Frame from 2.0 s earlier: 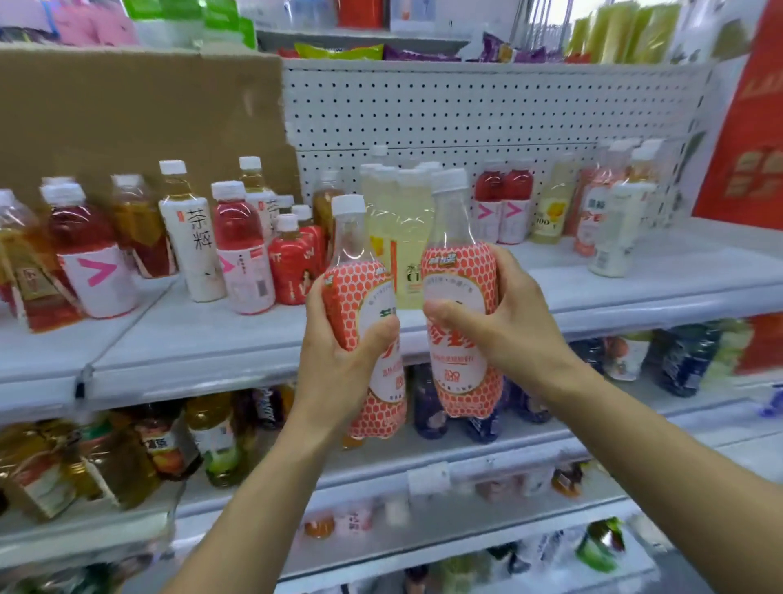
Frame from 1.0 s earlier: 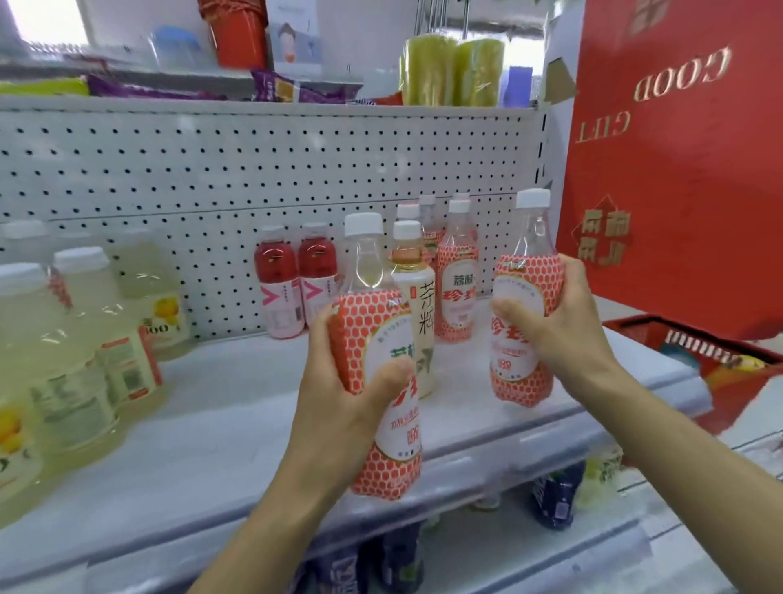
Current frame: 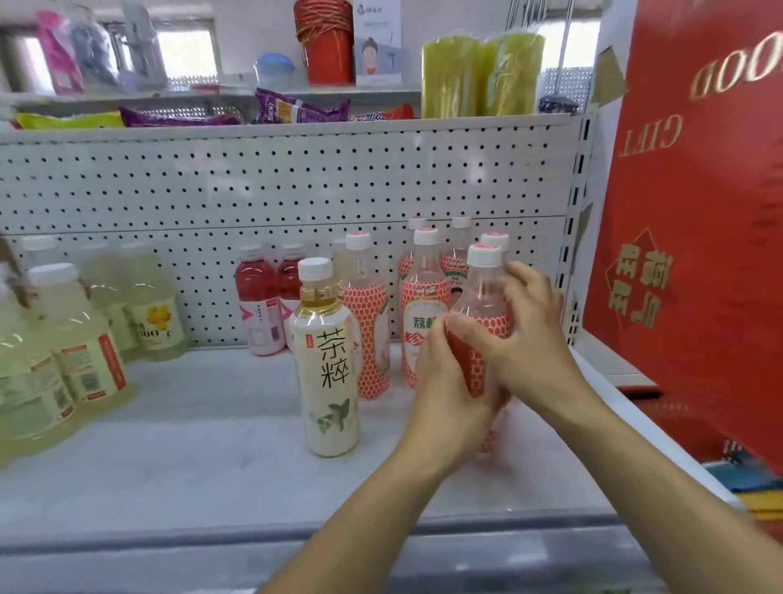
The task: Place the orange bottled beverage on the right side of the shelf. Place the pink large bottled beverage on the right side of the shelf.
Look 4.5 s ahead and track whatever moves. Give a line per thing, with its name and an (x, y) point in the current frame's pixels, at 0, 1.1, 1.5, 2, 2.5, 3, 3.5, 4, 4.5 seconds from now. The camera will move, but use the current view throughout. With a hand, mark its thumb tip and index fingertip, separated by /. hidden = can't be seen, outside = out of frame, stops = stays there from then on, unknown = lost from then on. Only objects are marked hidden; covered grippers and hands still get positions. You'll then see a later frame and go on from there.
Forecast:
orange-patterned lychee soda bottle: (482, 349) (534, 356) (534, 354) (528, 368) (528, 368) hidden hidden hidden hidden
orange-patterned lychee soda bottle: (365, 321) (463, 353) (467, 354) (482, 348) (482, 348) (482, 348) hidden hidden hidden
white-label tea bottle: (325, 365) (325, 365) (325, 365) (321, 361) (258, 333) (220, 350) outside outside outside
pale yellow C100 bottle: (352, 306) (352, 306) (350, 305) (348, 304) (345, 303) (336, 323) (158, 382) (5, 401) outside
left hand: (516, 378)/(467, 311) (474, 266)/(468, 253) (473, 275)/(481, 232) (370, 388)/(315, 325) (286, 356)/(262, 320) (250, 368)/(229, 333) (49, 427)/(18, 386) outside outside
right hand: (449, 316)/(475, 282) (489, 343)/(540, 283) (497, 319)/(554, 260) (362, 334)/(372, 279) (312, 325)/(354, 297) (302, 336)/(334, 318) (103, 408)/(149, 365) outside/(1, 392) outside

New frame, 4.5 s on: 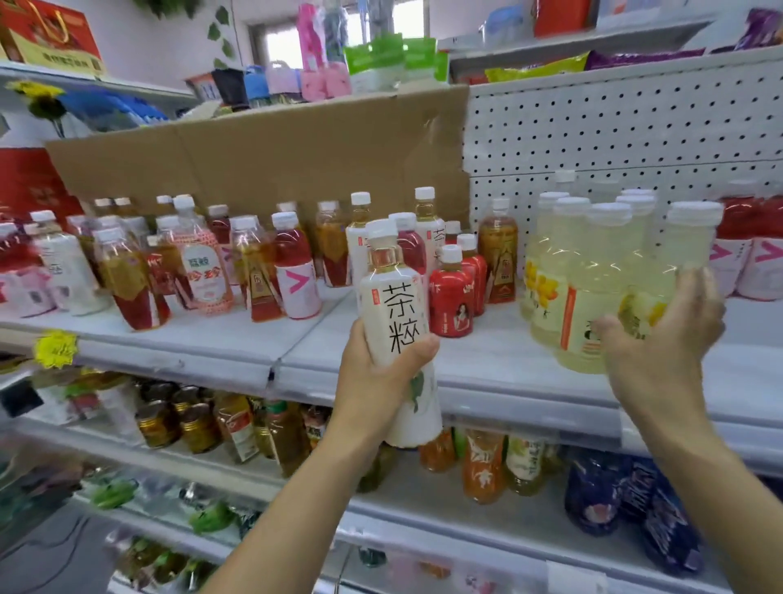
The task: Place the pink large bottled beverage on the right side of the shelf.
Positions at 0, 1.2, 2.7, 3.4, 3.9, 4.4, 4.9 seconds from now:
white-label tea bottle: (398, 337) (227, 274) outside outside (34, 265) outside outside
white-label tea bottle: (360, 239) (340, 261) (9, 281) (78, 268) (79, 269) (91, 269) (91, 269)
pink vitamin drink bottle: hidden hidden outside outside outside outside (15, 272)
left hand: (433, 338)/(403, 310) (252, 280)/(247, 262) outside (28, 278)/(19, 259) (57, 283)/(47, 255) outside (7, 258)/(26, 256)
right hand: (606, 317)/(679, 268) (324, 205)/(336, 209) outside (41, 216)/(56, 219) (34, 221)/(53, 216) outside outside/(33, 261)

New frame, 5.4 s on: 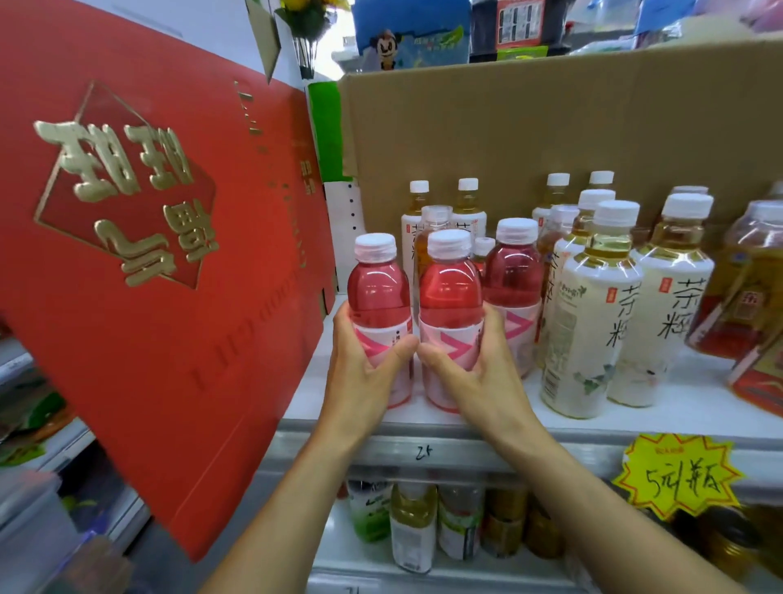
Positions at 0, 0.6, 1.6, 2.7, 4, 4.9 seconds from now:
pink vitamin drink bottle: (380, 321) (502, 419) outside outside outside outside
pink vitamin drink bottle: (450, 321) (621, 406) outside outside outside outside
left hand: (423, 341)/(372, 296) (574, 437)/(491, 382) outside outside outside outside
right hand: (416, 346)/(458, 297) (588, 450)/(617, 383) outside outside outside outside

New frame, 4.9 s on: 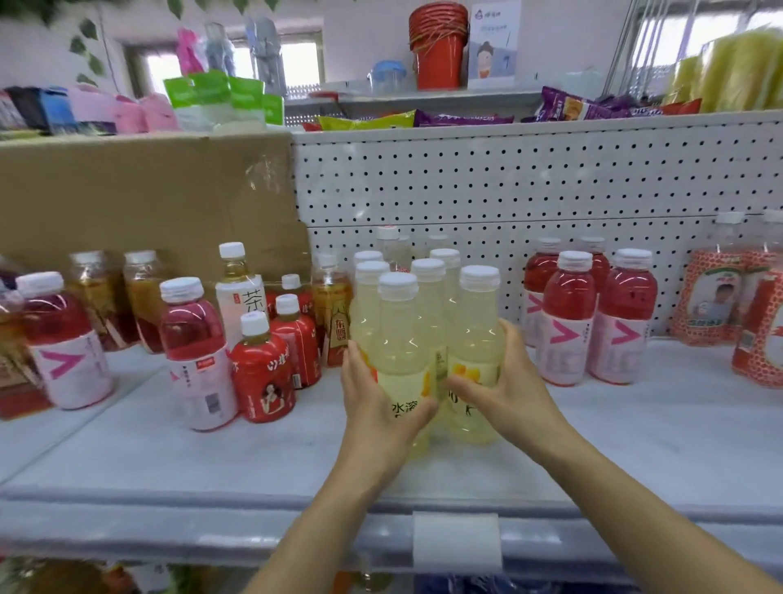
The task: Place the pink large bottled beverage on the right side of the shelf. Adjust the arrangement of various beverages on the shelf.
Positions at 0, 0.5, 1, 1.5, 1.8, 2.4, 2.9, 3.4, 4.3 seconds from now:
pale yellow C100 bottle: (401, 361) (416, 359) (417, 376) stops
orange-patterned lychee soda bottle: (390, 249) (390, 249) (390, 249) (390, 249) (392, 241) (355, 167) (296, 124) (273, 290) (269, 381)
left hand: (447, 396)/(354, 328) (438, 375)/(365, 325) (383, 258)/(385, 242) (400, 214)/(391, 209) (406, 238)/(398, 244) (342, 76)/(341, 73) outside (264, 196)/(277, 196) (213, 354)/(191, 328)
right hand: (445, 385)/(477, 324) (460, 298)/(514, 262) (362, 298)/(353, 260) (358, 302)/(354, 258) (355, 300)/(353, 256) (354, 191)/(392, 141) (273, 164)/(321, 123) (253, 315)/(298, 272) (252, 403)/(306, 343)

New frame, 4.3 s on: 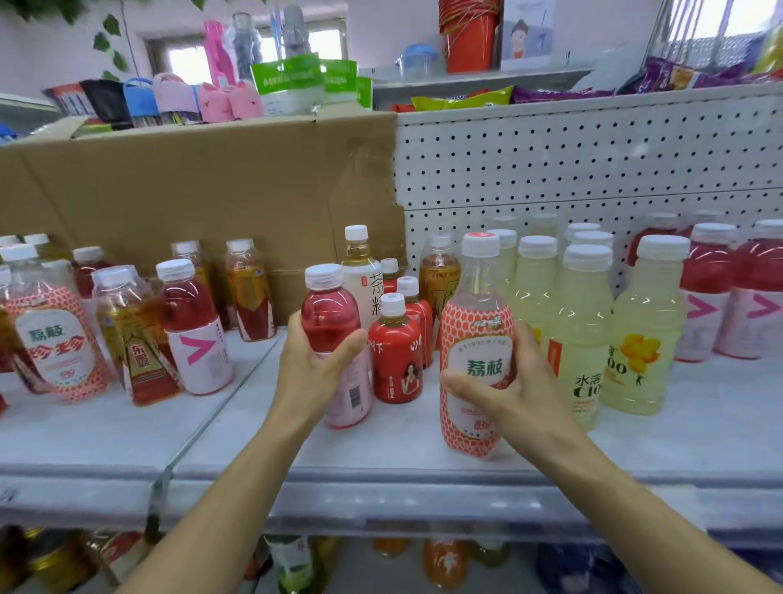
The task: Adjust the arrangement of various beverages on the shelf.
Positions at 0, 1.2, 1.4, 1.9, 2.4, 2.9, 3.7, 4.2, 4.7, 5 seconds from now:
pale yellow C100 bottle: (579, 340) (579, 340) (579, 340) (579, 340) (579, 340) (579, 340) (579, 340) (570, 337) (569, 338) (564, 332)
pink vitamin drink bottle: (335, 347) outside outside (768, 316) (768, 316) (768, 316) (768, 316) (708, 310) (701, 319) (701, 319)
orange-patterned lychee soda bottle: (477, 353) outside outside outside outside outside outside hidden hidden hidden
left hand: (366, 333)/(331, 309) outside outside outside outside outside outside (617, 380)/(533, 302) (612, 384)/(520, 293) (591, 374)/(516, 291)
right hand: (442, 377)/(479, 318) outside outside outside outside outside outside (752, 342)/outside (631, 357)/(657, 275) (615, 351)/(637, 281)

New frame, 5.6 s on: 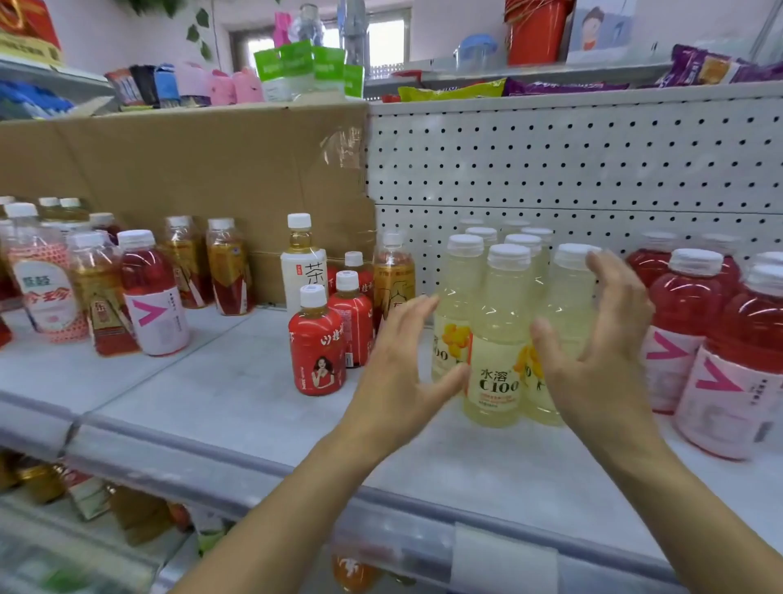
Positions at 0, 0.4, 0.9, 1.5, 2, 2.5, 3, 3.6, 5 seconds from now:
white-label tea bottle: (302, 266) (302, 266) (228, 291) (203, 286) (203, 286) (213, 289) (221, 307) (49, 357) outside
small red drink bottle: (317, 343) (317, 343) (307, 336) (306, 318) (310, 303) stops
small red drink bottle: (351, 320) (351, 320) (334, 301) (315, 306) (282, 296) (282, 296) (282, 296) (282, 296) hidden
amber energy drink bottle: (393, 282) (393, 282) (393, 282) (393, 282) (393, 282) (389, 300) (305, 331) (166, 368) outside
left hand: (471, 363)/(439, 290) (308, 261)/(271, 232) (256, 283)/(229, 238) (310, 326)/(291, 265) (284, 311)/(274, 264) (242, 290)/(205, 256) (243, 333)/(224, 292) (86, 368)/(59, 327) outside
right hand: (539, 317)/(591, 254) (337, 310)/(350, 275) (277, 335)/(312, 287) (337, 305)/(345, 256) (372, 276)/(399, 237) (362, 276)/(404, 263) (263, 340)/(310, 305) (108, 371)/(167, 329) outside

